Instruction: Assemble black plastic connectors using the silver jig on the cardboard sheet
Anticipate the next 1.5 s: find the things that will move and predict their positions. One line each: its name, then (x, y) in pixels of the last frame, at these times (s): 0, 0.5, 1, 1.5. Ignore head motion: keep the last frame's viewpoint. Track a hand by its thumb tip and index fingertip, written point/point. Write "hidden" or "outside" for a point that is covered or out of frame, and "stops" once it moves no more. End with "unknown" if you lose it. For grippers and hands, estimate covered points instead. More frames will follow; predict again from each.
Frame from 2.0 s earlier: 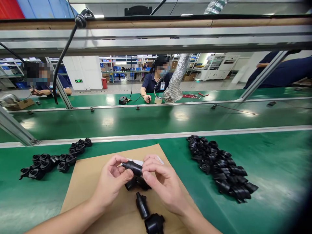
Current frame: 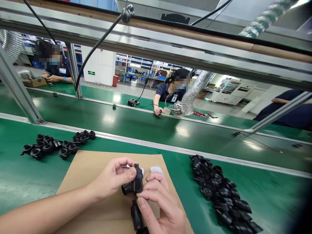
left hand: (139, 171)/(139, 172) (139, 173)/(137, 171) (139, 178)/(136, 167) (139, 175)/(137, 171)
right hand: (144, 197)/(139, 201) (144, 198)/(141, 200) (146, 191)/(145, 195) (147, 192)/(146, 200)

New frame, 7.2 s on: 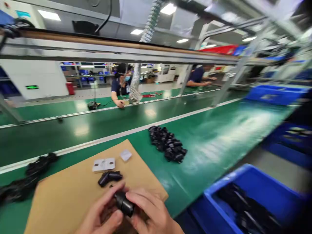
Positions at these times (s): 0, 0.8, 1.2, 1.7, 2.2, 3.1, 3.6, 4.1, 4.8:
black cylindrical plastic connector: (124, 203) (112, 197) (111, 197) (113, 198) (113, 198) (112, 202) (114, 202) (116, 207) (116, 209)
left hand: (117, 211)/(121, 186) (109, 202)/(116, 189) (108, 203)/(116, 189) (108, 205)/(115, 187) (109, 205)/(115, 188) (112, 187)/(107, 209) (113, 183)/(113, 216) (107, 183)/outside (112, 186)/(107, 230)
right hand: (132, 211)/(129, 194) (126, 205)/(122, 208) (121, 209)/(120, 212) (118, 212)/(119, 215) (120, 211)/(119, 212) (122, 203)/(118, 204) (122, 198)/(119, 204) (127, 192)/(130, 213) (125, 198)/(124, 204)

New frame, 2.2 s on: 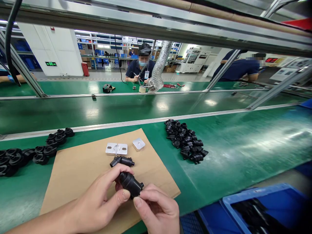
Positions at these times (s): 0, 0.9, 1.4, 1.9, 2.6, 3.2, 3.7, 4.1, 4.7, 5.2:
black cylindrical plastic connector: (131, 184) (129, 188) (131, 187) (132, 193) stops
left hand: (128, 191)/(132, 175) (131, 174)/(124, 193) (131, 170)/(128, 200) (124, 169)/(129, 221) (131, 173)/(122, 210) (132, 177)/(119, 213) (133, 177)/(119, 215) (133, 176)/(120, 213) (132, 174)/(121, 212) (130, 171)/(122, 210)
right hand: (136, 198)/(137, 200) (139, 191)/(135, 191) (139, 186)/(135, 190) (144, 182)/(145, 201) (142, 186)/(140, 192) (142, 186)/(141, 195) (141, 186)/(141, 195) (142, 186)/(140, 194) stops

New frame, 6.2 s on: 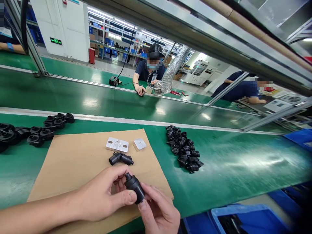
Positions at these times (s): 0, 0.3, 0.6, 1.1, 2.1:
black cylindrical plastic connector: (135, 189) (135, 189) (134, 185) (132, 177) (131, 181)
left hand: (139, 195)/(130, 191) (139, 196)/(131, 190) (136, 195)/(137, 182) (136, 183)/(132, 168) (132, 173)/(132, 176)
right hand: (140, 196)/(142, 185) (141, 198)/(142, 184) (140, 196)/(142, 184) (138, 190)/(139, 178) (131, 197)/(142, 177)

